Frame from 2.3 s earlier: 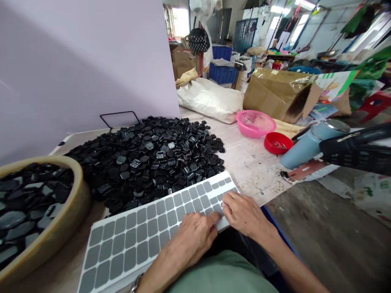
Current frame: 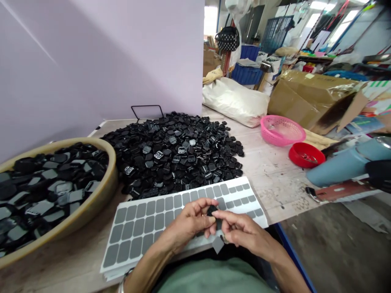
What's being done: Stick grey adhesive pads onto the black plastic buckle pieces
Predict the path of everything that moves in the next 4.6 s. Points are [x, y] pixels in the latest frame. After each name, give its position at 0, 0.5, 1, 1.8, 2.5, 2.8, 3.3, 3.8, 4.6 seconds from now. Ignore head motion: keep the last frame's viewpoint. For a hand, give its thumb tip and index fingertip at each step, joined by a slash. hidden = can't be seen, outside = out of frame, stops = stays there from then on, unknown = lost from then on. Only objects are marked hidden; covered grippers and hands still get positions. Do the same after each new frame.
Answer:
grey adhesive pad: [218, 244] [216, 208] [215, 209] [214, 210] hidden hidden hidden hidden hidden
left hand: [219, 218]/[219, 206] [222, 219]/[216, 205] [223, 217]/[217, 205] [222, 217]/[216, 205] [214, 218]/[223, 220] [214, 226]/[225, 229] [215, 226]/[225, 229] [214, 224]/[224, 229] [171, 169]/[169, 170]
right hand: [229, 234]/[213, 216] [230, 211]/[221, 206] [229, 213]/[221, 213] [228, 214]/[219, 212] [237, 200]/[234, 204] [230, 200]/[228, 204] [229, 197]/[228, 202] [228, 197]/[228, 202] [237, 201]/[231, 200]

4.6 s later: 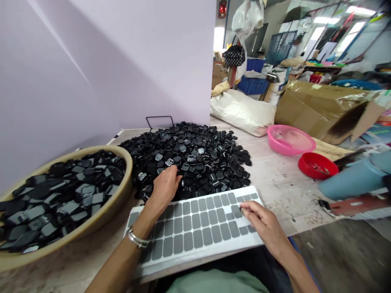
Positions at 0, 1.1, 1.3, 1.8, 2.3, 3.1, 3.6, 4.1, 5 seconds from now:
black plastic buckle piece: hidden [216, 220] [216, 219] [217, 217] [209, 212] hidden hidden hidden hidden
grey adhesive pad: [236, 210] [217, 218] [216, 218] [217, 216] hidden hidden hidden hidden hidden
grey adhesive pad: hidden hidden hidden hidden hidden hidden hidden [243, 204] [238, 215]
left hand: [180, 175]/[179, 175] [225, 228]/[221, 213] [225, 228]/[221, 213] [223, 219]/[222, 215] [217, 211]/[221, 211] unknown
right hand: [245, 210]/[239, 208] [231, 225]/[222, 218] [231, 225]/[222, 219] [231, 226]/[219, 218] [253, 201]/[248, 200] [239, 192]/[239, 196] [248, 196]/[250, 203] [254, 206]/[247, 206] [244, 214]/[239, 205]

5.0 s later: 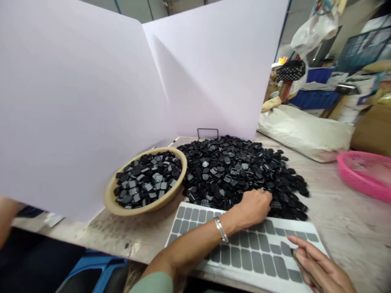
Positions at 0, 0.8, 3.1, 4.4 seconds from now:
grey adhesive pad: [286, 248] [275, 237] hidden hidden
grey adhesive pad: hidden hidden [285, 248] [250, 255]
left hand: [267, 204]/[269, 203] [282, 249]/[276, 233] [232, 225]/[241, 227] [257, 223]/[258, 224]
right hand: [296, 250]/[287, 237] [293, 249]/[284, 234] [296, 249]/[300, 261] [263, 252]/[252, 230]

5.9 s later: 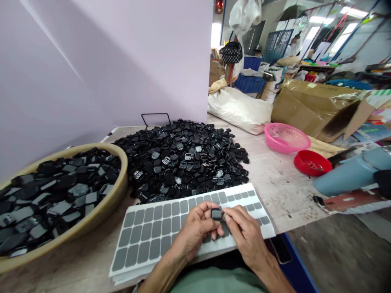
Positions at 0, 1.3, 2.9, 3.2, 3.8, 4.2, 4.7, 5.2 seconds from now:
black plastic buckle piece: hidden hidden hidden hidden [207, 210] [209, 215] [216, 221] [213, 226]
grey adhesive pad: hidden hidden [240, 199] [235, 203] [231, 208] [227, 212] [222, 217] [218, 236]
left hand: [222, 223]/[219, 208] [223, 214]/[221, 213] [90, 177]/[73, 159] [178, 196]/[187, 193] [210, 213]/[215, 208] [218, 226]/[217, 207] [222, 235]/[224, 213] [218, 218]/[216, 217]
right hand: [231, 217]/[222, 213] [230, 220]/[221, 222] [248, 200]/[245, 202] [243, 205]/[240, 204] [219, 221]/[211, 204] [221, 233]/[210, 220] [235, 220]/[226, 213] [227, 232]/[217, 219]

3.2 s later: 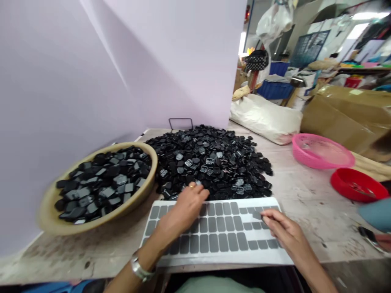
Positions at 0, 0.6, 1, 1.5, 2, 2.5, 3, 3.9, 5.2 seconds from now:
black plastic buckle piece: hidden [227, 215] [230, 221] [236, 229] [234, 234] [234, 224] [236, 228] hidden hidden
grey adhesive pad: [257, 215] [252, 219] [248, 222] [243, 226] [239, 245] [238, 234] [238, 224] hidden hidden
left hand: [199, 197]/[207, 195] [231, 219]/[236, 215] [239, 234]/[238, 214] [243, 244]/[245, 223] [240, 226]/[237, 225] [243, 236]/[240, 217] [243, 239]/[244, 221] [234, 219]/[234, 218] [175, 184]/[181, 178]
right hand: [266, 218]/[261, 216] [241, 230]/[231, 211] [242, 242]/[230, 227] [257, 232]/[247, 223] [248, 243]/[238, 227] [249, 243]/[238, 225] [253, 231]/[242, 223] [255, 232]/[244, 228] unknown

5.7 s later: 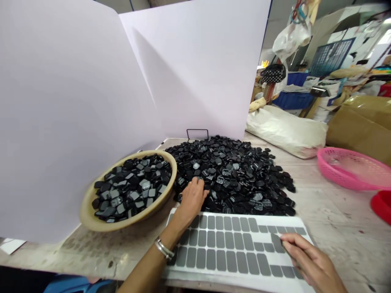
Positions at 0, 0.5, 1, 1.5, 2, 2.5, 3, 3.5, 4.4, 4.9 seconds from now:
black plastic buckle piece: hidden hidden hidden [259, 253] [262, 253] [258, 266] [258, 263] [255, 253] hidden hidden
grey adhesive pad: [277, 242] [278, 244] [280, 246] [267, 281] [273, 252] [258, 263] [258, 262] [254, 252] hidden hidden
left hand: [207, 190]/[206, 188] [208, 192]/[209, 191] [222, 191]/[225, 189] [273, 272]/[265, 245] [275, 271]/[264, 244] [271, 285]/[262, 258] [270, 282]/[262, 256] [267, 260]/[261, 253] [255, 243]/[263, 252] [207, 206]/[211, 201]
right hand: [286, 242]/[281, 241] [284, 246]/[280, 242] [295, 251]/[281, 241] [274, 270]/[256, 250] [290, 256]/[276, 246] [278, 272]/[264, 260] [278, 273]/[262, 261] [272, 266]/[257, 256] [265, 220]/[263, 224] [279, 219]/[277, 222]

